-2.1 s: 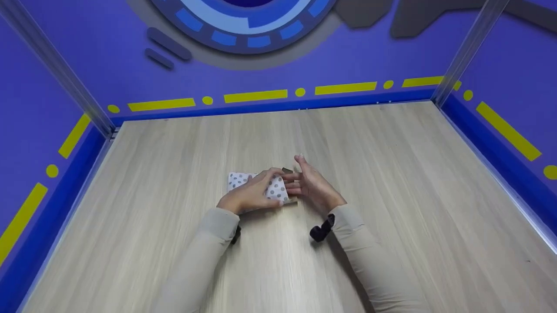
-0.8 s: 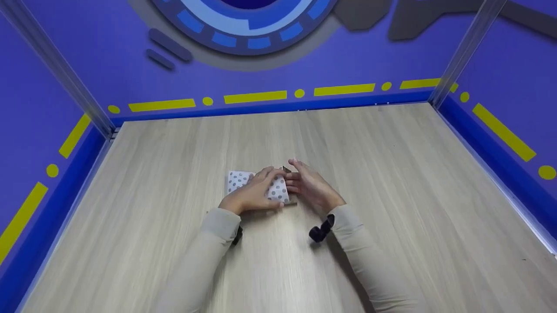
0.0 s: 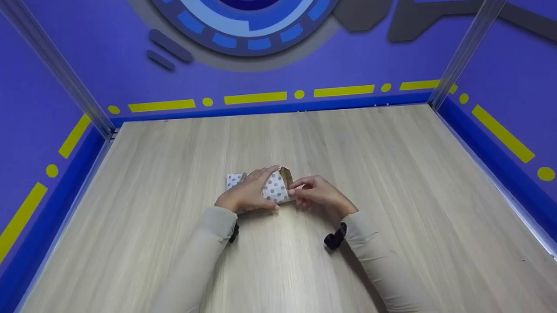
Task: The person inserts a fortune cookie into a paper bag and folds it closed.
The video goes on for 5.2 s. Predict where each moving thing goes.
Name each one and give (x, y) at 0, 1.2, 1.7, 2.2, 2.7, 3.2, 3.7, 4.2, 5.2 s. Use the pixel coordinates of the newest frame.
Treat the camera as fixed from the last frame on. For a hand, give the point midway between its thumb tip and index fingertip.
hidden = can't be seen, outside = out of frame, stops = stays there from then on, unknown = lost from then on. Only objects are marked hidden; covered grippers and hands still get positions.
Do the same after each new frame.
white polka-dot paper bag: (259, 188) (260, 193) (272, 191) (280, 181) (289, 172) (289, 175) (294, 178) (292, 179) (291, 185)
left hand: (282, 190) (280, 179) (269, 165) (269, 164) (272, 164) stops
right hand: (292, 195) (294, 192) (298, 179) (305, 163) (311, 152) (324, 148) (318, 154) (316, 157) (310, 163)

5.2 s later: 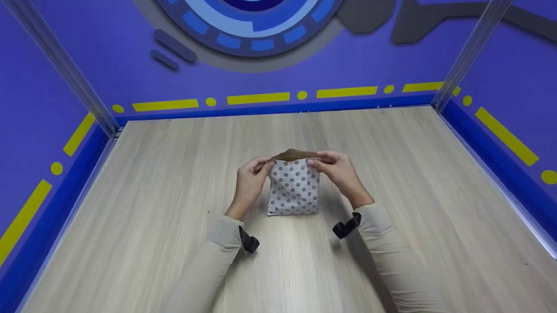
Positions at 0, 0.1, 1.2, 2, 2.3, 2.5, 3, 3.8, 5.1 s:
white polka-dot paper bag: (293, 185) (293, 185) (298, 200) (294, 204) (296, 205) (297, 205) (297, 208) (294, 207) (293, 202)
left hand: (277, 165) (277, 165) (271, 181) (282, 179) (288, 177) (289, 179) (293, 181) (285, 182) (274, 178)
right hand: (312, 163) (312, 163) (317, 177) (309, 179) (305, 175) (299, 177) (295, 181) (300, 179) (311, 174)

